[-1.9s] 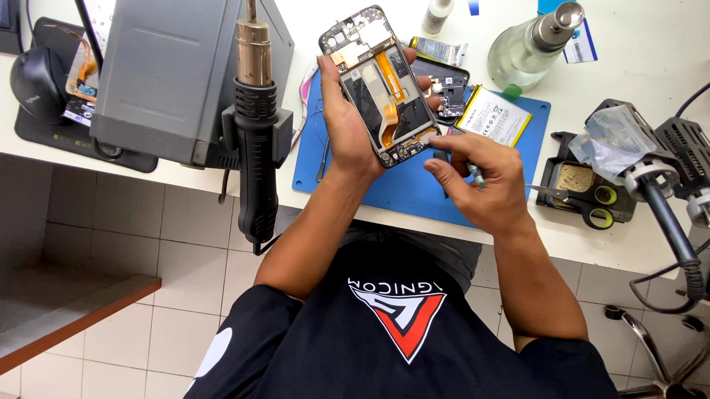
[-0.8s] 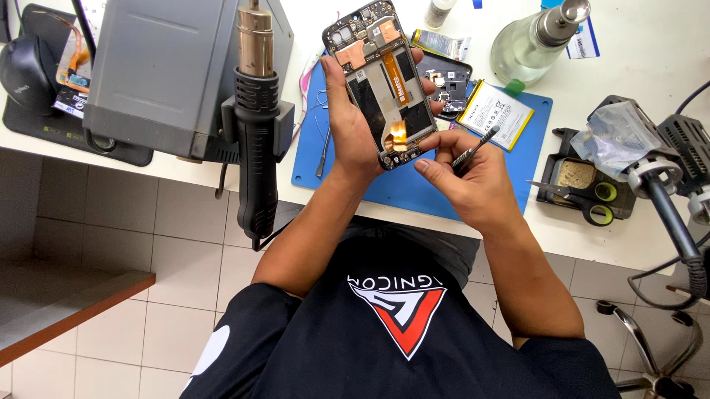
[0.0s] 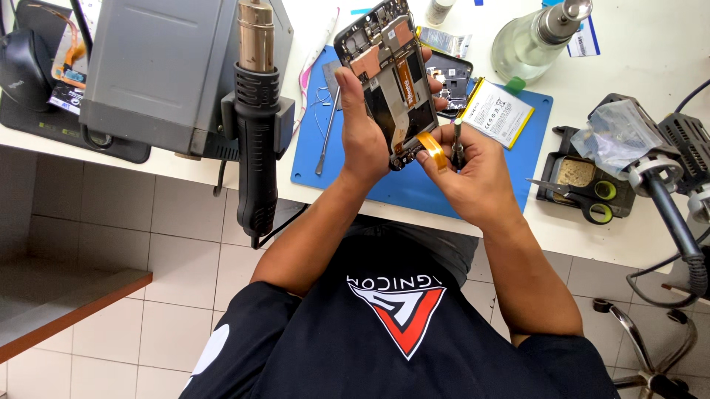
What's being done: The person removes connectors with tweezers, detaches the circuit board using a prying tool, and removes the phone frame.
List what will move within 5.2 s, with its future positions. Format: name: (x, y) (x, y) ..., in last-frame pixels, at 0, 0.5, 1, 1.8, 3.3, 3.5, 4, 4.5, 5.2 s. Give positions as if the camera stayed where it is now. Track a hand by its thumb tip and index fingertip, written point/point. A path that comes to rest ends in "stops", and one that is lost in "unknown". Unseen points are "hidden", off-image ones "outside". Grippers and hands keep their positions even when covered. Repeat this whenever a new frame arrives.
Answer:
phone frame with orange flex cable: (387, 83) (366, 80) (373, 87) (367, 78) (384, 64) (387, 63) (396, 72) (397, 79) (402, 88)
metal tweezers: (457, 144) (495, 105) (469, 130) (434, 163) stops
flat metal prying tool with green label: hidden (447, 127) (447, 127) (432, 125) (489, 136) (486, 134) (485, 135) (475, 135) (470, 137)
small charging circuit board: (406, 156) (395, 153) (399, 161) (397, 145) (405, 142) (404, 141) (405, 148) (400, 153) (401, 158)
main circuit board with copper shields: (375, 40) (345, 34) (355, 36) (343, 29) (373, 10) (379, 10) (391, 18) (394, 23) (403, 36)
left hand: (336, 74)/(426, 57) (303, 61)/(390, 40) (317, 55)/(418, 62) (303, 49)/(400, 38) (327, 30)/(424, 33) (331, 27)/(427, 30) (343, 30)/(443, 53) (349, 33)/(444, 60) (360, 41)/(437, 58)
right hand: (421, 153)/(426, 145) (470, 132)/(474, 113) (423, 168)/(431, 167) (440, 129)/(444, 129) (471, 134)/(469, 129) (463, 137)/(461, 123) (464, 139)/(458, 129) (460, 135)/(451, 131) (457, 141)/(449, 134)

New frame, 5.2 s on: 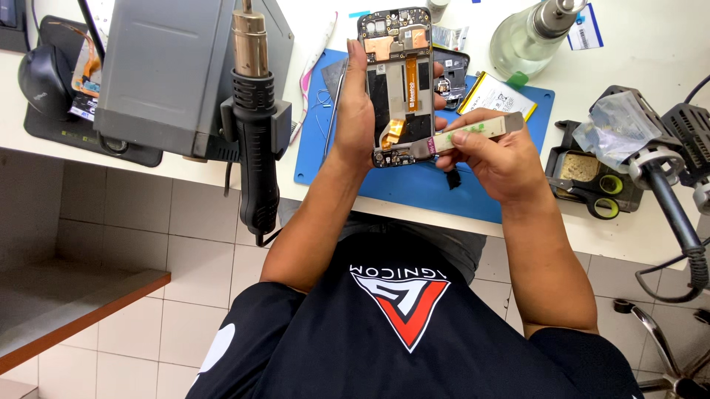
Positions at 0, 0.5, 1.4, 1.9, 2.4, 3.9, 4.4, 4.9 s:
flat metal prying tool with green label: (467, 134) (471, 132) (475, 129) (473, 128) (468, 149) (468, 158) (460, 160) (464, 139)
main circuit board with copper shields: (396, 37) (386, 31) (387, 32) (390, 32) (384, 31) (389, 32) (372, 32) (391, 38)
left hand: (353, 43)/(432, 56) (346, 39)/(425, 47) (349, 36)/(423, 44) (348, 35)/(428, 47) (343, 34)/(428, 54) (347, 36)/(424, 46) (332, 40)/(424, 56) (346, 41)/(422, 49)
right hand: (455, 138)/(447, 132) (455, 135)/(449, 127) (460, 130)/(453, 123) (463, 130)/(453, 123) (443, 148)/(442, 138) (442, 152)/(438, 148) (436, 151)/(429, 148) (444, 144)/(441, 132)

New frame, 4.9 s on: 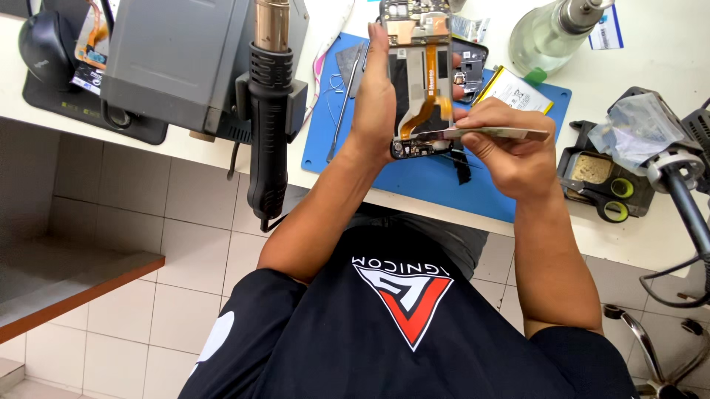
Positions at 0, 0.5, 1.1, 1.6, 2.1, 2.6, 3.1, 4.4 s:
phone frame with orange flex cable: (420, 78) (415, 79) (411, 78) (416, 81) (403, 78) (400, 65) (404, 63) (418, 62)
flat metal prying tool with green label: (483, 133) (497, 152) (475, 183) (463, 189) (481, 171) (506, 124) (559, 95) (521, 89)
small charging circuit board: (420, 147) (422, 140) (427, 124) (429, 129) (425, 137) (432, 130) (456, 108) (448, 135)
main circuit board with copper shields: (416, 24) (405, 27) (392, 35) (398, 38) (379, 29) (369, 18) (359, 33) (396, 18)
left hand: (369, 24)/(446, 38) (364, 26)/(453, 53) (355, 31)/(443, 49) (362, 35)/(434, 44) (340, 41)/(437, 47) (355, 30)/(435, 10) (428, 61)/(433, 21) (440, 83)/(438, 45)
right hand: (462, 137)/(460, 126) (470, 141)/(469, 125) (451, 163)/(451, 159) (440, 168)/(437, 170) (452, 161)/(450, 157) (474, 115)/(478, 99) (514, 78)/(523, 66) (474, 110)/(477, 121)

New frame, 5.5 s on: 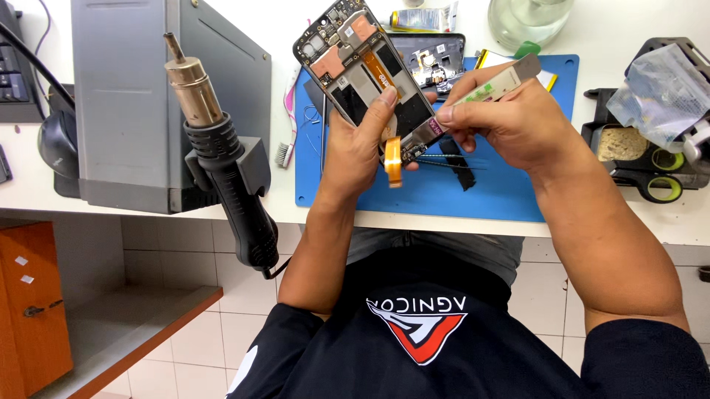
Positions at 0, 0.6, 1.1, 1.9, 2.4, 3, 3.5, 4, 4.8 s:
phone frame with orange flex cable: (369, 82) (360, 89) (352, 84) (347, 85) (347, 84) (347, 84) (340, 85) (339, 88) (358, 92)
flat metal prying tool with green label: (485, 94) (479, 101) (474, 109) (466, 110) (464, 119) (491, 90) (463, 163) (444, 163) (441, 163)
small charging circuit board: (416, 147) (403, 151) (402, 147) (397, 147) (393, 148) (397, 143) (392, 146) (392, 150) (391, 161)
main circuit board with copper shields: (336, 42) (327, 43) (320, 44) (313, 46) (309, 46) (309, 48) (300, 48) (302, 48) (329, 47)
left hand: (398, 92)/(412, 85) (383, 88)/(399, 78) (376, 87)/(387, 71) (375, 88)/(381, 65) (365, 85)/(369, 62) (369, 82)/(396, 60) (357, 82)/(390, 71) (356, 83)/(386, 71) (372, 93)/(393, 88)
right hand: (442, 114)/(447, 116) (439, 115)/(445, 119) (431, 127)/(436, 127) (428, 124)/(433, 128) (425, 129)/(431, 131) (452, 103)/(450, 106) (417, 147)/(408, 111) (405, 149)/(408, 134) (405, 163)/(411, 155)

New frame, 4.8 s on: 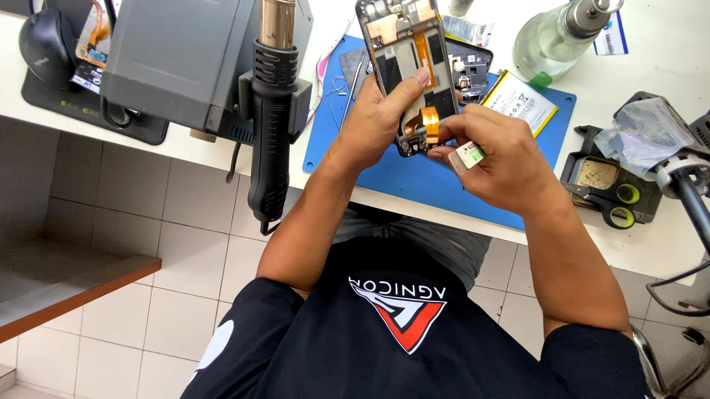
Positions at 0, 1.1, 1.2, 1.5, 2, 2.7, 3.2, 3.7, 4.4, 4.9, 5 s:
phone frame with orange flex cable: (410, 72) (409, 71) (409, 71) (404, 61) (384, 91) (383, 83) (384, 90) (389, 60) (369, 58) (377, 77) (374, 82)
flat metal prying tool with green label: (467, 156) (471, 167) (473, 169) (477, 185) (516, 121) (482, 105) (488, 118) (439, 153) (445, 137) (443, 128) (439, 127)
small charging circuit board: (422, 144) (424, 140) (424, 140) (419, 147) (476, 113) hidden hidden hidden hidden hidden hidden
main circuit board with copper shields: (398, 22) (394, 21) (394, 21) (383, 14) (366, 50) (357, 45) (356, 52) (366, 12) (348, 17) (358, 37) (354, 42)
left hand: (427, 75)/(441, 77) (425, 68)/(447, 68) (425, 67)/(445, 66) (420, 60)/(441, 61) (403, 102)/(407, 93) (388, 82)/(403, 82) (390, 110)/(389, 89) (339, 57)/(415, 36) (319, 67)/(389, 35) (323, 79)/(406, 53) (318, 82)/(401, 58)
right hand: (432, 150)/(442, 143) (434, 147)/(445, 140) (434, 147)/(445, 139) (442, 153)/(452, 153) (482, 118)/(488, 115) (483, 107)/(479, 97) (488, 129)/(487, 100) (444, 163)/(449, 143) (440, 148)/(445, 131) (455, 134)/(455, 119) (449, 131)/(450, 118)

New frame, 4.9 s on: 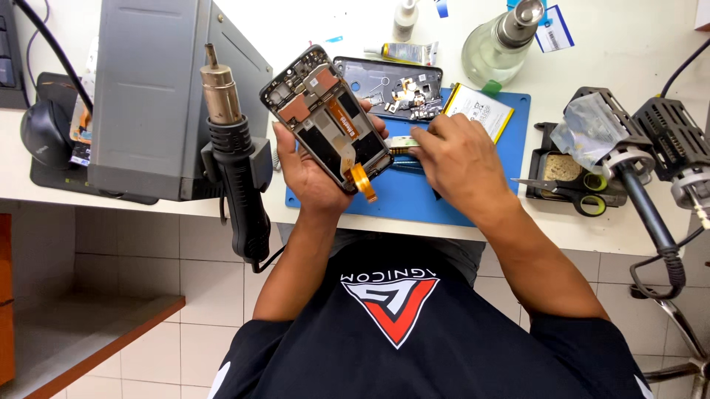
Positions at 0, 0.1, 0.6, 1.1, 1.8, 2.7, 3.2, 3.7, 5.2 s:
phone frame with orange flex cable: (326, 120) (324, 124) (381, 159) (411, 129) (401, 139) (425, 135) (419, 129) (402, 143) (337, 123)
main circuit board with copper shields: (302, 89) (299, 94) (380, 117) (410, 86) hidden (432, 93) (428, 93) (414, 107) (398, 96)
left hand: (278, 129)/(347, 95) (274, 133)/(344, 100) (322, 140)/(384, 132) (382, 89)/(404, 99) (373, 109)/(388, 80) (380, 117)/(389, 91) (403, 132)/(412, 103) (390, 141)/(397, 108) (323, 137)/(312, 103)
right hand: (419, 149)/(416, 135) (413, 147)/(412, 135) (420, 150)/(415, 150) (439, 106)/(425, 71) (405, 125)/(420, 68) (469, 89)/(453, 50) (410, 115)/(448, 56) (397, 120)/(421, 77) (413, 103)/(411, 87)

